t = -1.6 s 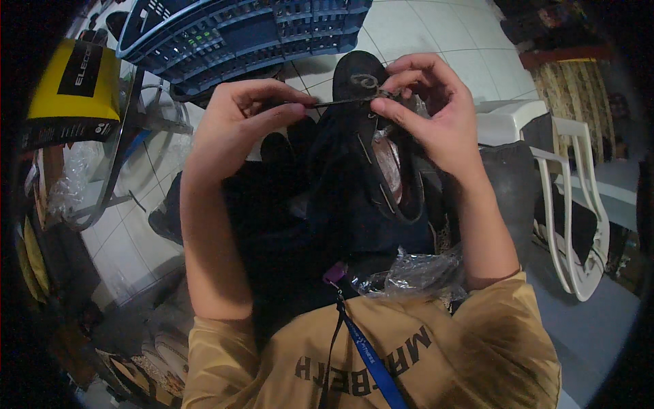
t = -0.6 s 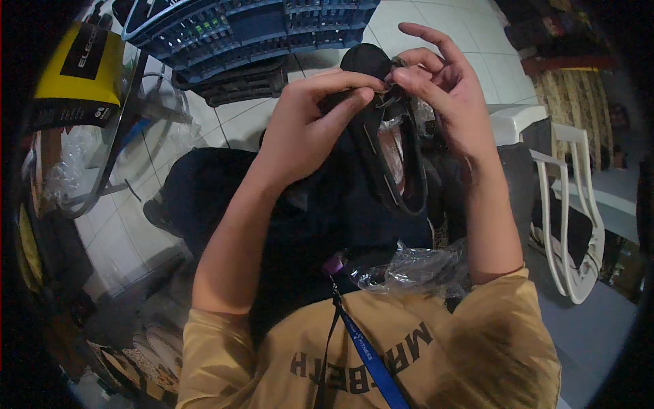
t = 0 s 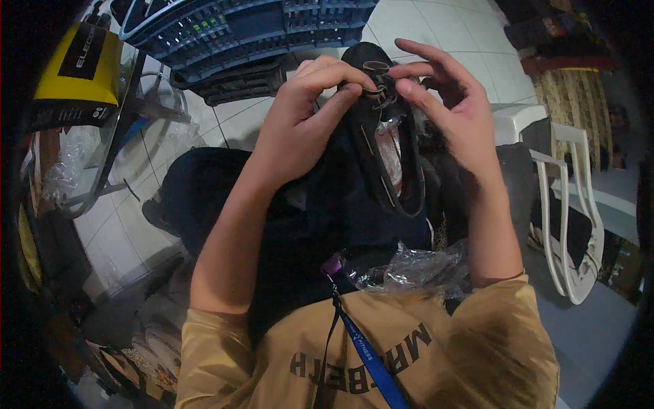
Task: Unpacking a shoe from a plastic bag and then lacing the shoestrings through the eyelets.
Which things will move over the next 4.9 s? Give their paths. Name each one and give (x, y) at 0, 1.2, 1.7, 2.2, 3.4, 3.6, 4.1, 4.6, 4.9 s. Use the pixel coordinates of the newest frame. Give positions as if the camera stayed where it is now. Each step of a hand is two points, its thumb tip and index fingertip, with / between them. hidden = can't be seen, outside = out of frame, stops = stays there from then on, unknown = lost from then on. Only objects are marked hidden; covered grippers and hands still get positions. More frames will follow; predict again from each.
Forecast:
dark shoelace: (378, 86) (388, 76) (383, 81) (379, 77) (387, 77) (388, 79) (387, 75) stops
left hand: (358, 90)/(368, 89) (384, 89)/(381, 71) (375, 86)/(372, 76) (367, 69)/(363, 64) (378, 69)/(376, 60) (383, 70)/(380, 57) (369, 66)/(368, 61) (370, 59)/(379, 66) (370, 56)/(381, 58)
right hand: (399, 84)/(399, 50) (400, 88)/(399, 49) (400, 82)/(394, 57) (399, 76)/(395, 55) (398, 88)/(403, 73) (394, 91)/(404, 73) (413, 69)/(412, 53) (415, 76)/(407, 67) (410, 72)/(399, 44)

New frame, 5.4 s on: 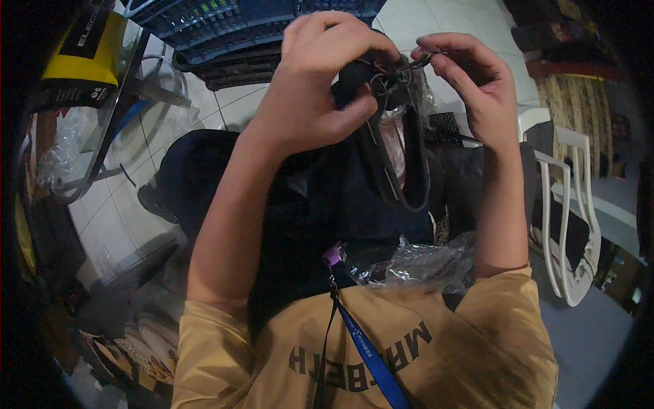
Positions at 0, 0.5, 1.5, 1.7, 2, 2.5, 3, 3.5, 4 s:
dark shoelace: (404, 71) (409, 73) (385, 78) (385, 81) (384, 75) (388, 75) (390, 75) (395, 78) (400, 77)
left hand: (373, 73)/(386, 54) (373, 81)/(384, 71) (315, 90)/(323, 76) (316, 92)/(326, 79) (291, 86)/(299, 74) (361, 77)/(365, 50) (387, 81)/(386, 62) (393, 91)/(393, 67) (389, 84)/(394, 67)
right hand: (435, 60)/(421, 38) (398, 89)/(397, 57) (396, 91)/(403, 69) (400, 92)/(405, 70) (400, 90)/(405, 72) (391, 96)/(398, 67) (409, 93)/(413, 60) (415, 86)/(415, 64) (419, 85)/(414, 54)

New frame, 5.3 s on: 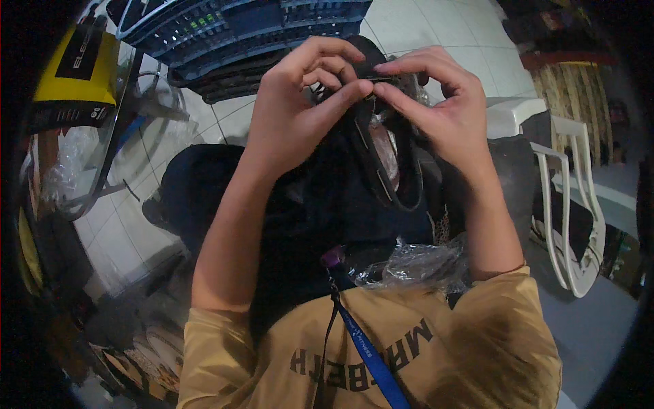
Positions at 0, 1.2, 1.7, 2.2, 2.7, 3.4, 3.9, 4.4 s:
left hand: (364, 85)/(367, 72) (373, 99)/(385, 78) (373, 98)/(378, 75) (371, 99)/(373, 80) (370, 101)/(373, 81) (363, 99)/(370, 81) (369, 100)/(374, 75) (378, 96)/(371, 72)
right hand: (382, 92)/(384, 67) (405, 81)/(389, 56) (401, 79)/(392, 60) (406, 89)/(405, 56) (390, 103)/(392, 70) (395, 67)/(395, 31) (392, 60)/(396, 31) (394, 96)/(400, 54)

